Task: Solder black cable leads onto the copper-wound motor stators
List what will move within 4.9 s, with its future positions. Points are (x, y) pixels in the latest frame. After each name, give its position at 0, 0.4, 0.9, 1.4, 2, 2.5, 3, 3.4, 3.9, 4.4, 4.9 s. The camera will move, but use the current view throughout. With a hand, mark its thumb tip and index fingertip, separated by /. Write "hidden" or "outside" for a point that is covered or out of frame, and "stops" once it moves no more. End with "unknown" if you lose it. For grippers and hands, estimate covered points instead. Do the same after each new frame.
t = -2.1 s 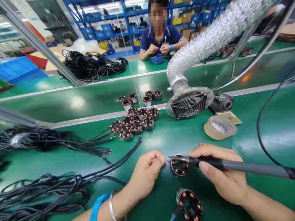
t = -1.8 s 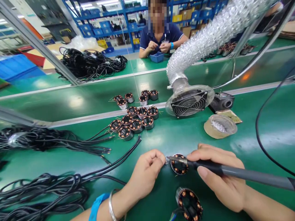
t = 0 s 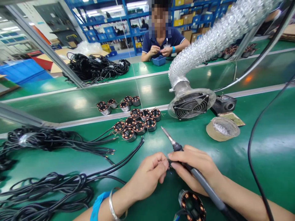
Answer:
soldering iron: (194, 172) (193, 171) (192, 169) (188, 174) (193, 165) (227, 184) (232, 174) (228, 192) (232, 195) (230, 188) (192, 179)
copper-wound stator: (177, 166) (176, 168) (175, 167) (177, 167) (181, 168) (184, 166) (184, 166) (184, 166) (184, 166) (184, 166) (182, 168)
black power cable bundle: (53, 198) (32, 217) (30, 218) outside (49, 203) (55, 198) (58, 196) stops
left hand: (170, 159)/(167, 171) (170, 160)/(167, 169) (172, 159)/(167, 165) (173, 162)/(168, 165) (171, 157)/(164, 166) (167, 156)/(164, 167) (167, 157)/(164, 168) (167, 157)/(164, 168) (167, 158)/(164, 168) (167, 158)/(164, 168) (165, 157)/(166, 177)
right hand: (177, 161)/(169, 161) (180, 163)/(172, 162) (176, 163)/(169, 158) (176, 164)/(169, 165) (179, 158)/(173, 156) (202, 171)/(190, 157) (205, 167)/(198, 164) (206, 183)/(194, 176) (210, 185)/(200, 175) (210, 177)/(199, 166) (177, 167)/(168, 165)

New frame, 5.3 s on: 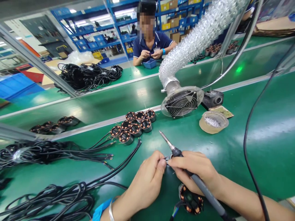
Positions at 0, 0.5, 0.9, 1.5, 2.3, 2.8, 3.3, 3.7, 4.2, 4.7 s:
soldering iron: (191, 174) (194, 173) (186, 173) (217, 174) (191, 172) (237, 175) (234, 177) (231, 194) (232, 204) (233, 203)
copper-wound stator: (175, 165) (177, 160) (179, 160) (183, 161) (178, 163) (180, 161) stops
black power cable bundle: (58, 206) (66, 199) (81, 190) (82, 189) (91, 186) (87, 190) stops
left hand: (165, 159)/(164, 170) (171, 157)/(164, 167) (169, 157)/(160, 169) (169, 157)/(161, 170) (169, 157)/(160, 169) (170, 157)/(160, 170) (167, 158)/(160, 171) stops
right hand: (179, 163)/(168, 164) (180, 168)/(174, 165) (177, 163)/(166, 161) (199, 166)/(189, 153) (181, 163)/(171, 161) (209, 172)/(199, 167) (209, 172)/(198, 168) (207, 183)/(194, 179) (210, 190)/(198, 187) (213, 190)/(200, 186)

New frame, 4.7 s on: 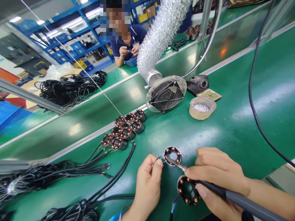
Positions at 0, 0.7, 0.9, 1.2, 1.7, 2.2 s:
soldering iron: (221, 192) (243, 141) (235, 140) (181, 160) (172, 154) (176, 154)
copper-wound stator: (173, 157) (173, 157) (173, 157) (170, 157) (166, 154) (166, 155)
black power cable bundle: (74, 212) (107, 199) (93, 206) (77, 215) hidden hidden
left hand: (161, 157)/(157, 170) (161, 158)/(158, 170) (161, 156)/(160, 168) (157, 158)/(156, 163) (158, 155)/(157, 160) (156, 152)/(155, 160)
right hand: (203, 182)/(188, 181) (222, 129)/(219, 120) (215, 129)/(208, 122) (173, 159)/(166, 157) (170, 155)/(158, 151) (170, 156)/(160, 152)

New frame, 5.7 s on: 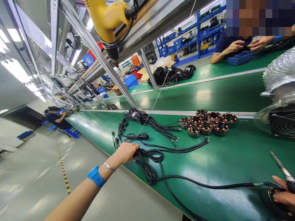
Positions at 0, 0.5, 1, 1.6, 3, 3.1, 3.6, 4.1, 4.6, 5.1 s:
soldering iron: hidden hidden hidden (219, 86) outside outside (288, 208) (280, 204) (272, 200) (274, 199)
copper-wound stator: hidden hidden hidden (215, 92) (241, 90) stops
black power cable bundle: (145, 163) (129, 142) (137, 87) (181, 89) (186, 92) stops
copper-wound stator: hidden hidden hidden hidden (255, 170) (270, 175) (261, 195) (265, 191) (255, 189) (259, 189)
copper-wound stator: hidden hidden hidden hidden (240, 151) (247, 152) stops
left hand: (133, 158)/(136, 152) (113, 136)/(118, 135) (127, 89)/(122, 86) (170, 94)/(168, 92) (246, 159)/(235, 158) (243, 158)/(236, 157) (248, 187)/(234, 182) (267, 177)/(241, 183) (245, 190)/(245, 193) (240, 175)/(229, 178)

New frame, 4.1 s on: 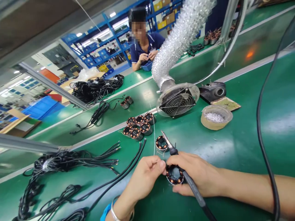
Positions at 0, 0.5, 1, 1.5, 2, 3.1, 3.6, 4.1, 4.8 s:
soldering iron: (185, 174) (183, 173) (183, 172) (184, 173) (184, 171) hidden (198, 156) (199, 155) (195, 175)
copper-wound stator: (175, 174) (174, 173) (175, 172) (176, 173) (175, 174) hidden (186, 163) (185, 163) (179, 179)
black power cable: (76, 215) (76, 215) (76, 215) (76, 215) (76, 215) (76, 215) outside outside (75, 220)
left hand: (169, 165)/(164, 179) (169, 180)/(172, 181) (163, 170)/(159, 178) (173, 168)/(161, 175) (173, 182)/(163, 185) (179, 196)/(177, 200) (142, 155)/(139, 152) (141, 157)/(141, 160) (167, 170)/(176, 184)

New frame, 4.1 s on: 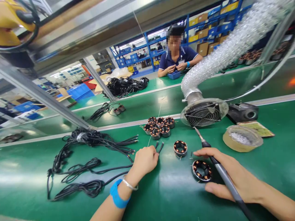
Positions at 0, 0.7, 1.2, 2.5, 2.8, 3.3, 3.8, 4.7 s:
soldering iron: (218, 167) (218, 178) (208, 177) (252, 177) (256, 169) (252, 169) (246, 178) (246, 187)
copper-wound stator: (202, 171) (201, 178) (196, 173) (202, 165) stops
black power cable: (85, 188) (98, 184) (101, 181) (102, 183) (102, 183) (102, 184) stops
left hand: (156, 154)/(155, 157) (189, 168)/(191, 185) (186, 155)/(183, 166) (187, 158)/(182, 165) stops
right hand: (205, 179)/(198, 154) (196, 176)/(195, 169) (191, 172)/(191, 168) (227, 168)/(214, 151) (225, 162)/(218, 158) (222, 163)/(216, 159) (222, 171)/(212, 164) (223, 180)/(210, 170)

